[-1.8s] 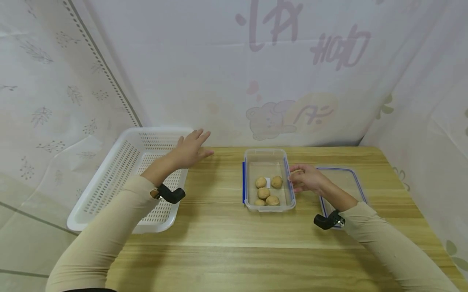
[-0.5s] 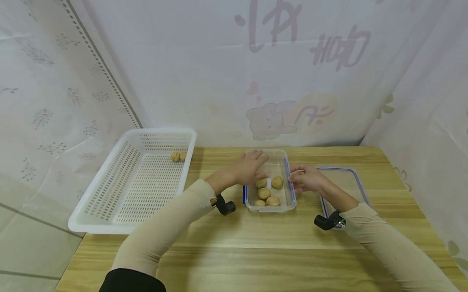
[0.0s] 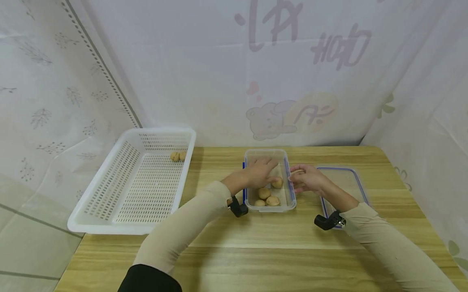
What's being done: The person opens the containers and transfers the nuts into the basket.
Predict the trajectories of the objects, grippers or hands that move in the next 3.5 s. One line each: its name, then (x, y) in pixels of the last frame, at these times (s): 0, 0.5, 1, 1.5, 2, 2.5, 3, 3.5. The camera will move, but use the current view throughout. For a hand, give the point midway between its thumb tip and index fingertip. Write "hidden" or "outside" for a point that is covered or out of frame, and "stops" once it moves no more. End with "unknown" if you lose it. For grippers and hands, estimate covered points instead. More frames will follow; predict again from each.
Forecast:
tan walnut: (277, 183) (278, 183) (278, 183) (278, 181) (279, 173) (271, 163) (254, 151) (231, 142)
left hand: (274, 171) (276, 181) (276, 181) (275, 179) (276, 173) (269, 163) (251, 151) (228, 142)

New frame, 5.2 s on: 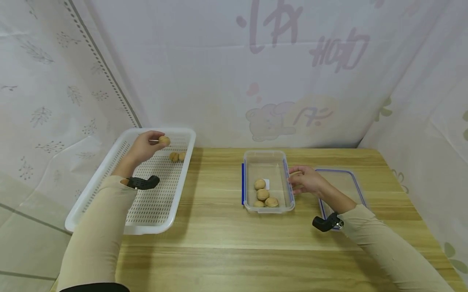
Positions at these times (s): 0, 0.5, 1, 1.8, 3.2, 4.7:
tan walnut: (165, 141) (161, 149) (160, 154) (164, 156) (165, 157) hidden
left hand: (158, 140) (154, 147) (153, 153) (158, 155) (156, 149) (180, 139)

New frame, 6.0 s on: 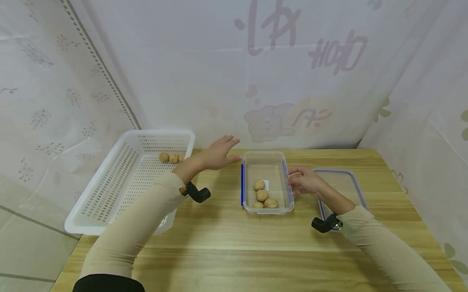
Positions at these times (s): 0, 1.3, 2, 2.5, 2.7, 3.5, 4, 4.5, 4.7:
tan walnut: (259, 185) (259, 185) (259, 185) (260, 185) (260, 184) (268, 169) (271, 160) (263, 151) (257, 147)

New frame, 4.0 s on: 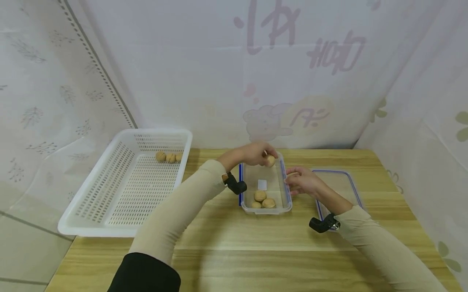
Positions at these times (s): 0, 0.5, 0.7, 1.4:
tan walnut: (269, 161) (262, 151) (256, 147) (218, 138)
left hand: (269, 161) (262, 152) (255, 147) (219, 138)

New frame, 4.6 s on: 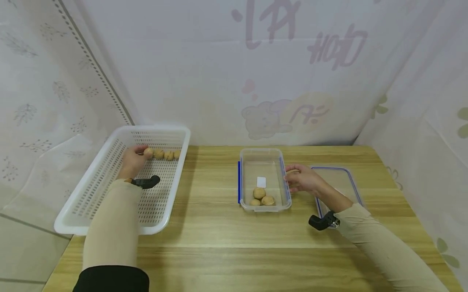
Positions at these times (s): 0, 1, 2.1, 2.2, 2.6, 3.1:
left hand: (141, 150) (132, 136) (155, 126) (159, 127) (174, 133) (190, 141)

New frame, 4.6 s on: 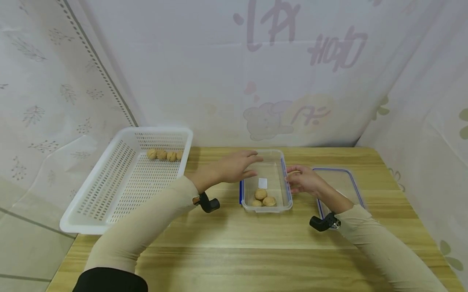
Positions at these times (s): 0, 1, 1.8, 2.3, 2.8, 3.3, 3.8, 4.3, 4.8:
tan walnut: (260, 194) (260, 194) (260, 194) (260, 194) (261, 193) (264, 190) (265, 184) (261, 177) (256, 170)

